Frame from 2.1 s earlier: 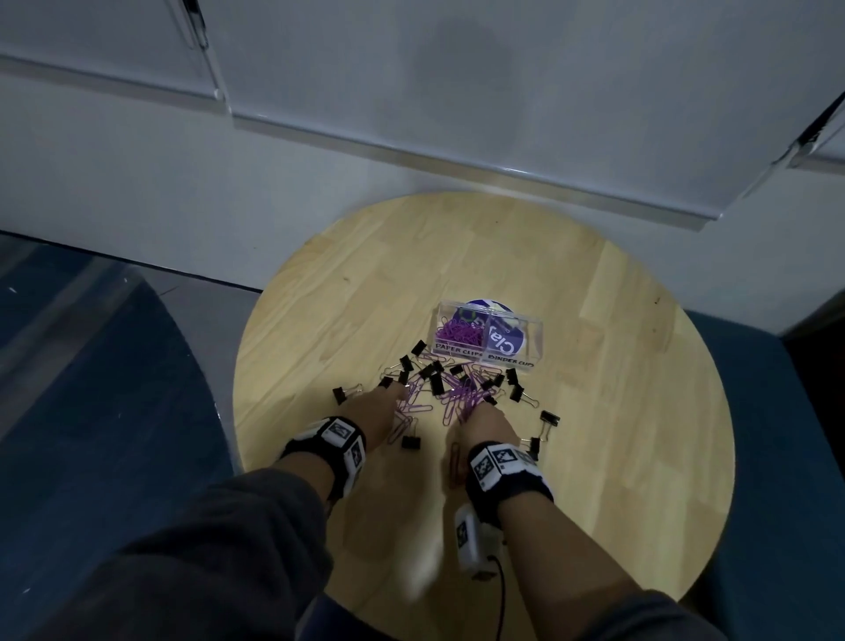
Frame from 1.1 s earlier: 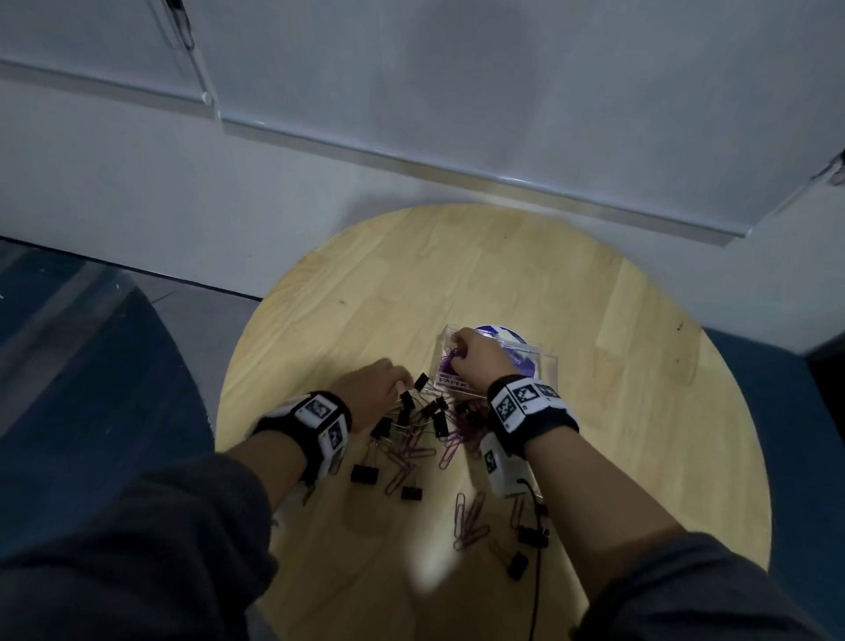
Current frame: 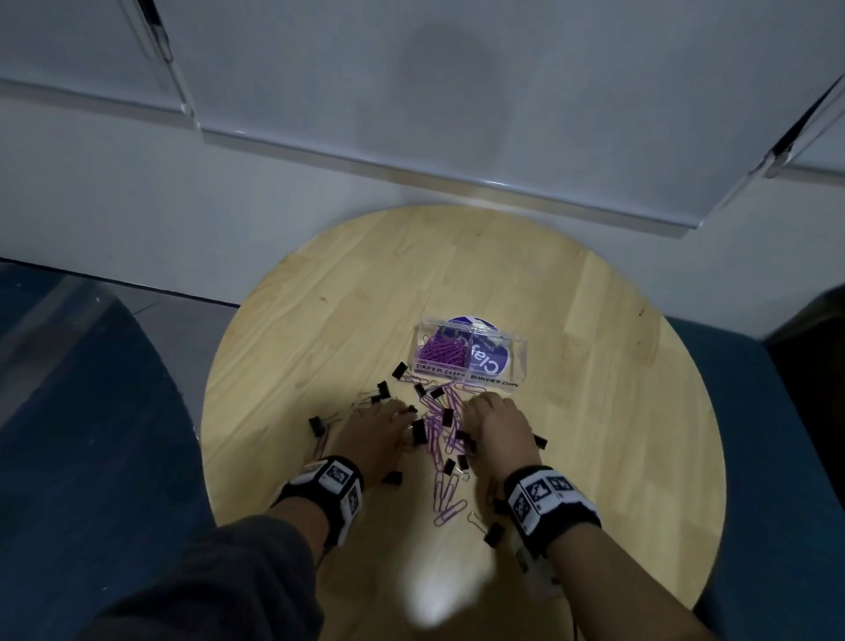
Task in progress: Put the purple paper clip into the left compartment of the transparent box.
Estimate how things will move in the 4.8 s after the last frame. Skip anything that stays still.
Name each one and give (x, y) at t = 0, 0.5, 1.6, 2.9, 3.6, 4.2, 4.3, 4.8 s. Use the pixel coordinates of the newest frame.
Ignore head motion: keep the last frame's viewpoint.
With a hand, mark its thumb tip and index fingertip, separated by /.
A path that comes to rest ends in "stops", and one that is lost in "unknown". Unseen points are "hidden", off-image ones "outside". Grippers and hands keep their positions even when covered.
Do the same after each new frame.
bunch of purple paper clips: (446, 498) (446, 498) (446, 498) (446, 498) (446, 498) (446, 498) (440, 500) (434, 482)
left hand: (400, 435)/(415, 410) (412, 410)/(410, 381) (381, 426)/(380, 397) (407, 417)/(394, 407) (382, 398)/(387, 408) (372, 459)/(365, 442) (372, 467)/(372, 429) (380, 445)/(365, 420)
right hand: (474, 430)/(465, 402) (471, 413)/(460, 394) (446, 405)/(438, 394) (460, 420)/(464, 431) (474, 413)/(468, 422) (429, 463)/(445, 481) (438, 512)/(439, 483) (444, 494)/(425, 454)

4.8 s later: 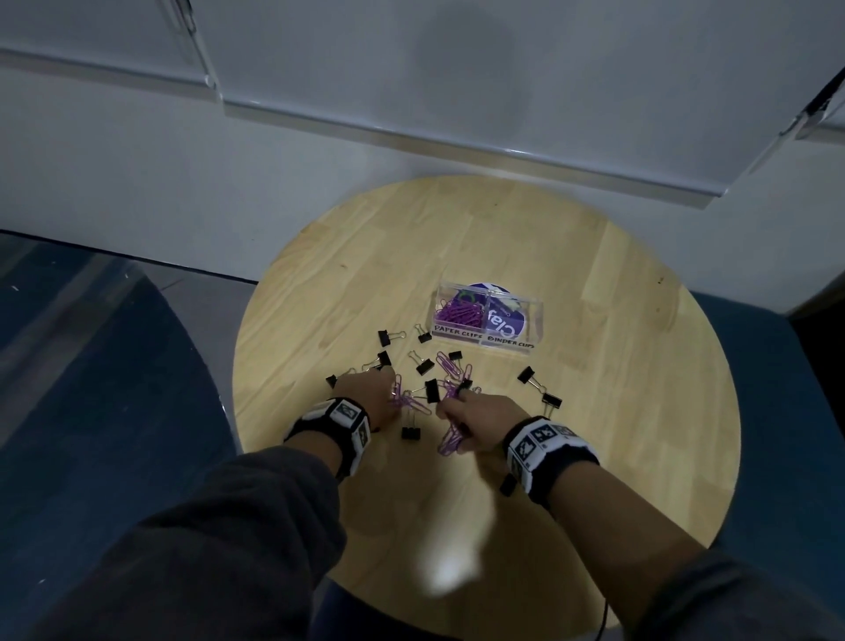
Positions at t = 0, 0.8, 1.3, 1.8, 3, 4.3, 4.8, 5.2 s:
bunch of purple paper clips: (452, 437) (436, 388) (470, 319) (459, 294) hidden hidden hidden hidden
bunch of purple paper clips: (399, 395) (400, 376) (401, 364) (413, 318) hidden hidden hidden hidden
left hand: (400, 402)/(386, 379) (400, 378)/(393, 373) (405, 361)/(406, 370) (407, 319)/(418, 324) (353, 360)/(353, 350) (356, 391)/(344, 396) (392, 396)/(416, 381) (424, 404)/(418, 395)
right hand: (461, 447)/(443, 411) (451, 405)/(440, 393) (466, 328)/(471, 332) (468, 292)/(459, 291) (475, 389)/(474, 390) (437, 412)/(439, 409) (482, 362)/(475, 365) (492, 394)/(468, 379)

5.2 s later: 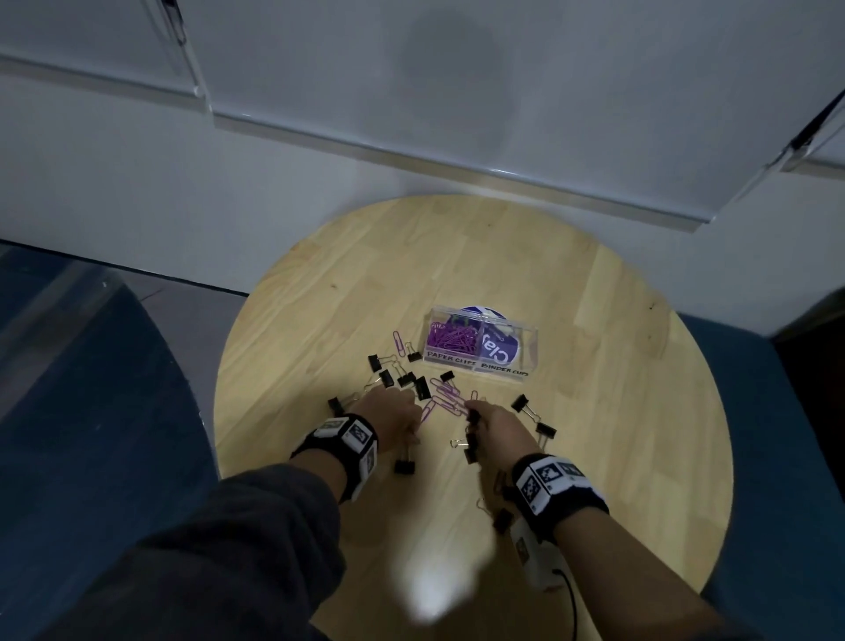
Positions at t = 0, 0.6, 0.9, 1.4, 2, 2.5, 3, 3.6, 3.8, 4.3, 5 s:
bunch of purple paper clips: hidden hidden hidden hidden (503, 413) (496, 429) (488, 446) (494, 431) (493, 397) hidden hidden
bunch of purple paper clips: (448, 397) (448, 397) (448, 397) (448, 397) (448, 397) (448, 397) (451, 398) (454, 399) (452, 400) (422, 380) (378, 352)
left hand: (416, 435)/(409, 424) (435, 408)/(420, 397) (423, 404)/(415, 403) (419, 388)/(433, 386) (408, 395)/(409, 399) (412, 410)/(405, 407) (440, 397)/(425, 390) (442, 389)/(445, 364) (440, 391)/(431, 381) (433, 410)/(427, 407) (370, 351)/(372, 345)
right hand: (485, 425)/(461, 407) (471, 396)/(470, 406) (488, 378)/(487, 387) (496, 378)/(490, 396) (486, 395)/(480, 389) (470, 414)/(476, 419) (492, 466)/(496, 457) (495, 439)/(498, 438) (487, 407)/(486, 401) (476, 405)/(452, 376) (450, 393)/(446, 397)

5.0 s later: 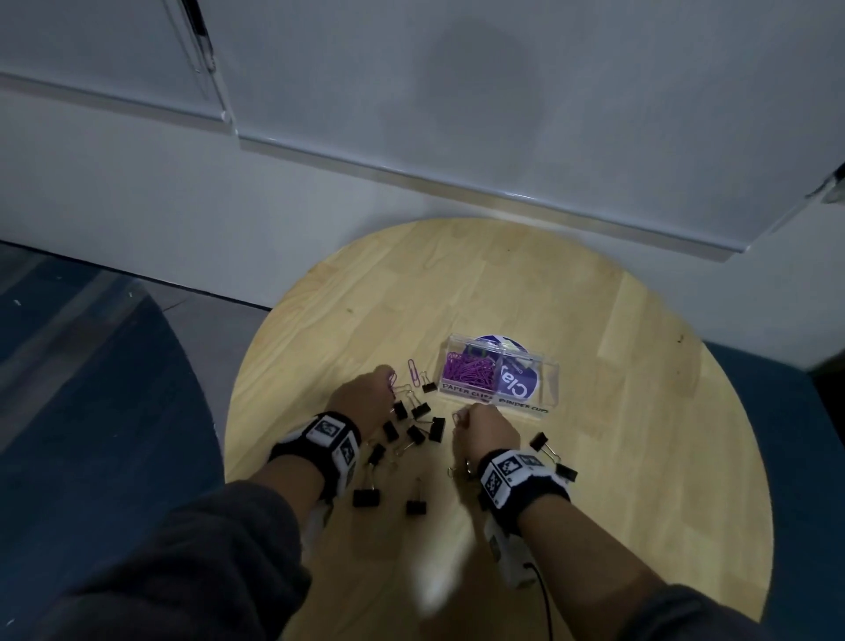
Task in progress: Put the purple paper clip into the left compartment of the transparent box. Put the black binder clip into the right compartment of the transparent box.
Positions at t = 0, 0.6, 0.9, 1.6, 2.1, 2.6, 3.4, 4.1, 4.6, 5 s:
bunch of purple paper clips: hidden (473, 410) (467, 334) hidden hidden hidden hidden hidden hidden hidden
bunch of purple paper clips: (392, 383) (408, 373) (415, 369) (487, 346) hidden hidden hidden hidden hidden hidden
bunch of black binder clips: hidden hidden hidden hidden hidden (550, 529) (486, 479) (490, 467) (519, 408) (543, 361)
left hand: (384, 383)/(386, 376) (408, 363)/(394, 369) (405, 370)/(391, 367) (483, 350)/(480, 351) (433, 371)/(442, 352) (397, 511)/(384, 441) (412, 511)/(413, 437) (435, 488)/(427, 450) (417, 461)/(414, 446) (469, 377)/(462, 375)
right hand: (465, 428)/(460, 431) (469, 416)/(450, 408) (466, 336)/(458, 332) (487, 391)/(489, 401) (521, 460)/(525, 444) (530, 565)/(563, 525) (477, 515)/(487, 459) (491, 477)/(486, 462) (509, 461)/(512, 468) (536, 371)/(537, 373)

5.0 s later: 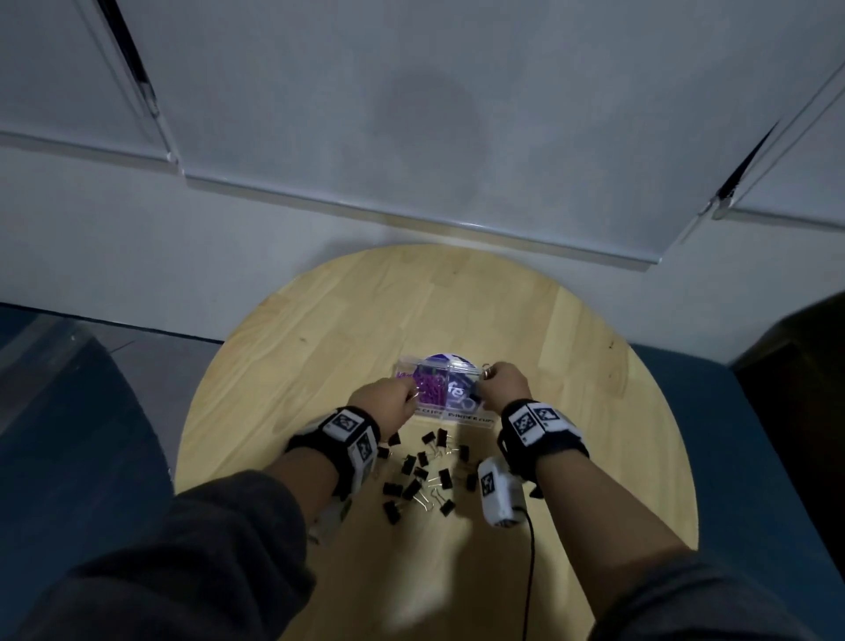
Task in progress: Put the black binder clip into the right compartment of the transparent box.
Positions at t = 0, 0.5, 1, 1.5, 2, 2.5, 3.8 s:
bunch of black binder clips: (485, 374) (471, 401) (471, 401) (471, 401) (471, 401) (471, 401) hidden
bunch of black binder clips: hidden hidden (454, 456) (433, 468) (423, 459) (438, 454) (471, 397)
left hand: (415, 395)/(410, 394) (473, 386)/(474, 372) (359, 440)/(345, 412) (376, 475)/(365, 422) (375, 466)/(367, 443) (368, 457)/(369, 441) (405, 373)/(412, 369)
right hand: (479, 384)/(480, 386) (493, 439)/(502, 439) (443, 488)/(456, 453) (409, 495)/(437, 438) (411, 489)/(428, 448) (435, 464)/(433, 457) (434, 469)/(443, 426)

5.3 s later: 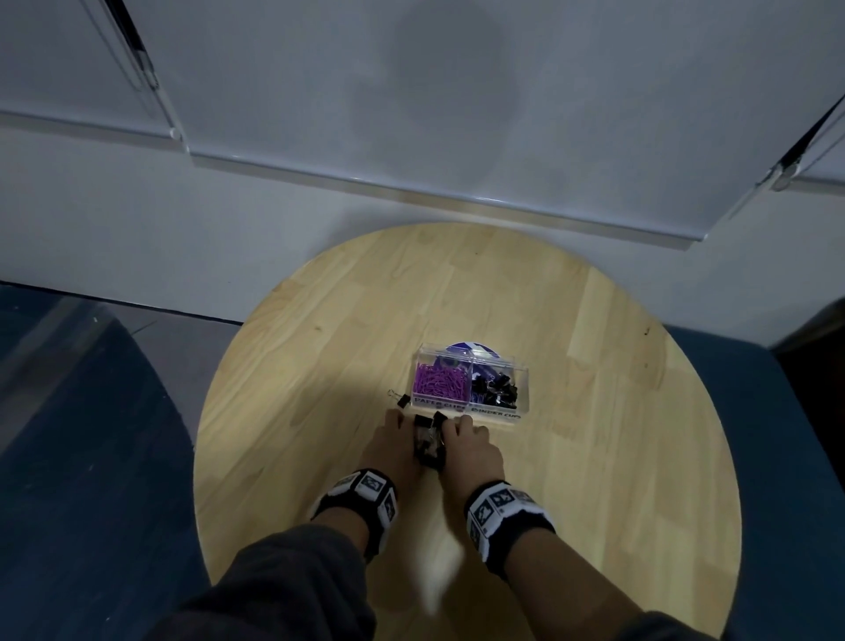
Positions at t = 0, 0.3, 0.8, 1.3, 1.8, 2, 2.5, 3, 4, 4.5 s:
bunch of black binder clips: (422, 436) (414, 439) (396, 442) (445, 397) hidden hidden hidden hidden hidden hidden
bunch of black binder clips: (440, 436) (448, 441) (496, 424) (549, 405) hidden hidden hidden hidden hidden hidden
black binder clip: hidden hidden hidden hidden hidden (473, 450) (451, 432) (459, 430) (475, 433) (482, 457)
black binder clip: hidden hidden hidden hidden hidden hidden (423, 451) (433, 446) (441, 441) (426, 447)
left hand: (418, 445)/(409, 427) (422, 447)/(409, 421) (401, 452)/(403, 434) (464, 416)/(458, 405) (459, 357)/(470, 352) (399, 387)/(391, 355) (435, 452)/(415, 413) (444, 461)/(432, 405) (434, 449)/(430, 424) (421, 450)/(423, 429)
right hand: (453, 463)/(448, 425) (456, 446)/(458, 419) (487, 431)/(478, 432) (553, 388)/(545, 410) (530, 374)/(522, 381) (517, 412)/(515, 427) (446, 489)/(461, 434) (466, 458)/(469, 435) (464, 436)/(478, 422) (476, 464)/(483, 444)

